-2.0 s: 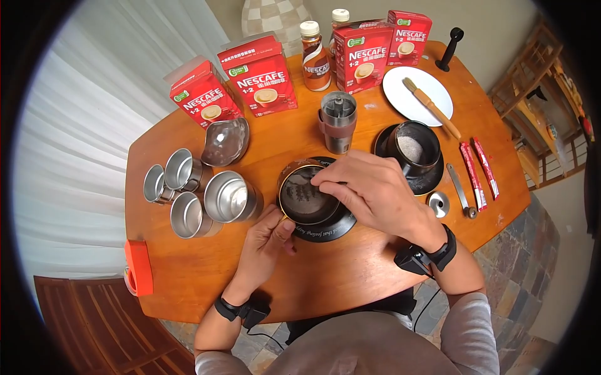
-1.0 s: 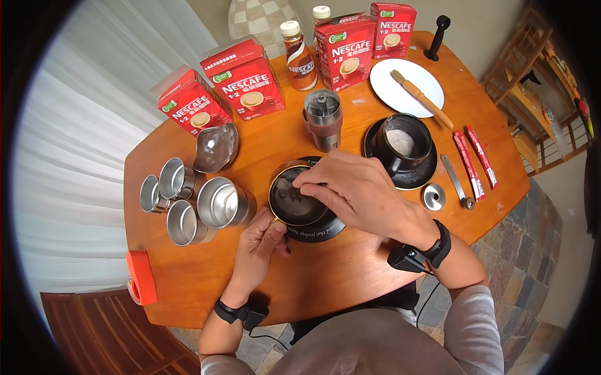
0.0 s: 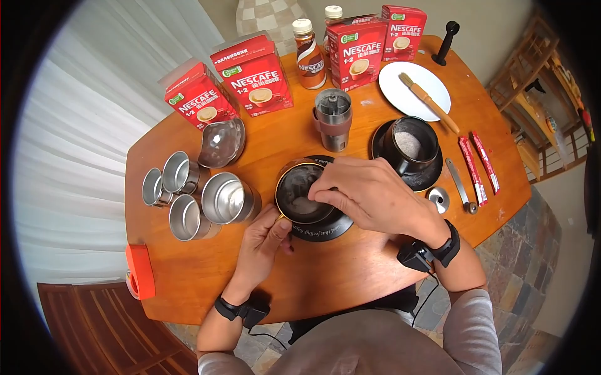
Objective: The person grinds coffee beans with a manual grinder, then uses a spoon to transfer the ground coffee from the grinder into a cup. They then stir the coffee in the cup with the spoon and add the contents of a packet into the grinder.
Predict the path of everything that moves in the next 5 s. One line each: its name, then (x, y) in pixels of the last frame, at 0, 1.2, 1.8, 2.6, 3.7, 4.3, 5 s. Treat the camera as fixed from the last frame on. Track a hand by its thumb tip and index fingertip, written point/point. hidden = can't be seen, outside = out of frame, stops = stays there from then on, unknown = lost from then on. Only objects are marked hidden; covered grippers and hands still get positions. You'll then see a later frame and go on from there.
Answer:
left hand: (287, 218)/(298, 222) (286, 219)/(296, 218) (288, 219)/(295, 228) (293, 222)/(296, 229) (295, 223)/(292, 230) stops
right hand: (321, 196)/(325, 190) (322, 190)/(328, 186) (321, 202)/(314, 193) (338, 207)/(319, 198) (316, 217)/(297, 210) (324, 201)/(317, 195) (334, 207)/(315, 201)

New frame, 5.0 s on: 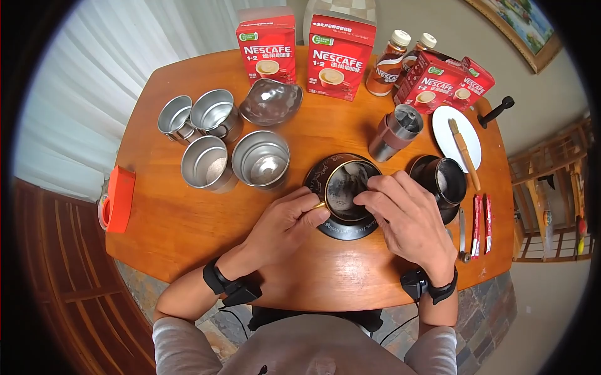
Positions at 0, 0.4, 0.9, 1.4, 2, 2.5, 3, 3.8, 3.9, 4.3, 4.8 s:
small black-handled spoon: hidden hidden (356, 194) (359, 197) (363, 199) (371, 195) stops
right hand: (376, 212)/(365, 200) (376, 209)/(371, 201) (373, 201)/(373, 197) (376, 213)/(365, 201) (376, 205)/(376, 199) (374, 200)/(374, 191) (372, 199)/(375, 191) (371, 201)/(372, 191) (369, 200)/(370, 191) (366, 204)/(367, 194) (370, 202)/(373, 194)

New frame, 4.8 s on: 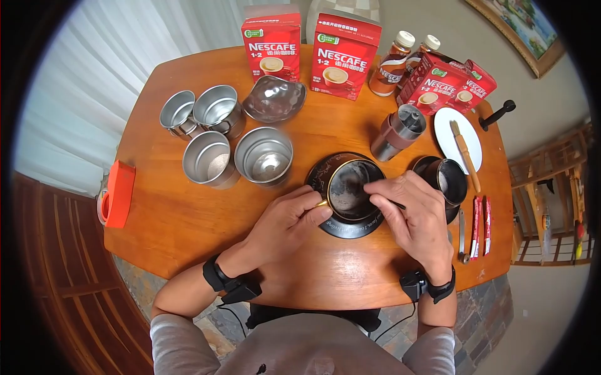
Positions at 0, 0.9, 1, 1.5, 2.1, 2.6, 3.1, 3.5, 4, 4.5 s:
black cup with gold rim and handle: (354, 188) (354, 187) (355, 188) (357, 192) (359, 194) stops
small black-handled spoon: (376, 194) (366, 193) (369, 198) (362, 206) (365, 198) (365, 199) (371, 195) (376, 192) (369, 197) (382, 192)
right hand: (373, 201)/(376, 193) (371, 200)/(375, 191) (372, 201)/(376, 193) (370, 207)/(375, 203) (371, 205)/(377, 200) (368, 203)/(375, 200) (366, 211)/(371, 208) (375, 195)/(382, 192) (372, 200)/(378, 198) (387, 179)/(387, 183)

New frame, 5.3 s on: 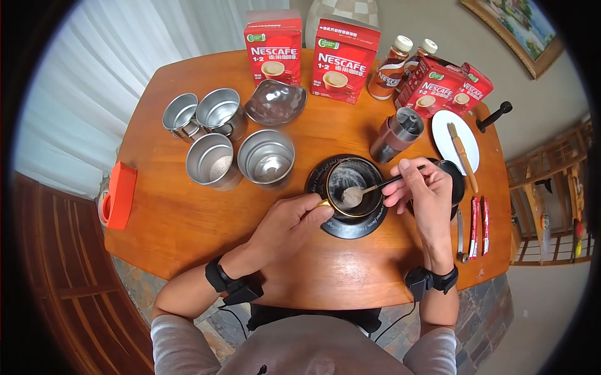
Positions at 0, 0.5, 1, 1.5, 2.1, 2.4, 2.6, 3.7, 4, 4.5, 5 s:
small black-handled spoon: (379, 186) (384, 178) (328, 131) (282, 124) (201, 161) (263, 127) (388, 147) (369, 204) (368, 205) (364, 200) (377, 191)
left hand: (329, 209)/(317, 225) (329, 209)/(314, 225) (330, 209)/(310, 223) (331, 211)/(313, 219) (327, 212)/(333, 195) (329, 211)/(323, 214) (328, 209)/(314, 224) (329, 210)/(329, 215) (326, 211)/(328, 211) (329, 211)/(320, 222) (329, 212)/(322, 221)
right hand: (403, 159)/(393, 172) (412, 154)/(400, 164) (361, 103)/(349, 116) (300, 90)/(295, 107) (210, 165)/(211, 157) (286, 123)/(282, 116) (414, 133)/(405, 132) (377, 206)/(381, 201) (376, 206)/(381, 201) (374, 203)/(377, 199) (385, 197)/(390, 194)

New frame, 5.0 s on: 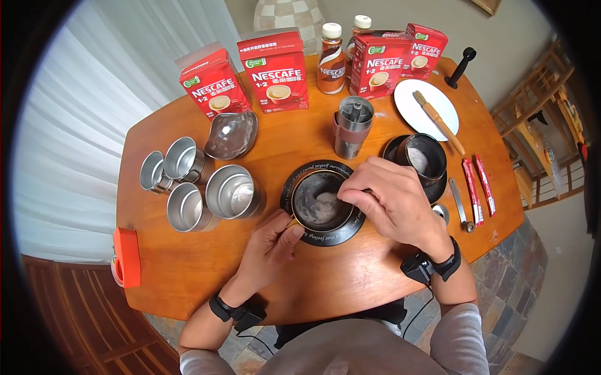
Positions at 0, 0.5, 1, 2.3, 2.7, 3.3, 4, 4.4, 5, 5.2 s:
right hand: (342, 201)/(349, 195) (339, 204)/(348, 200) (338, 203)/(350, 196) (341, 182)/(342, 187) (341, 178)/(341, 188) (350, 166)/(344, 181) (351, 165)/(346, 176) (343, 176)/(342, 180) (338, 185)/(340, 188) (339, 182)/(343, 186)

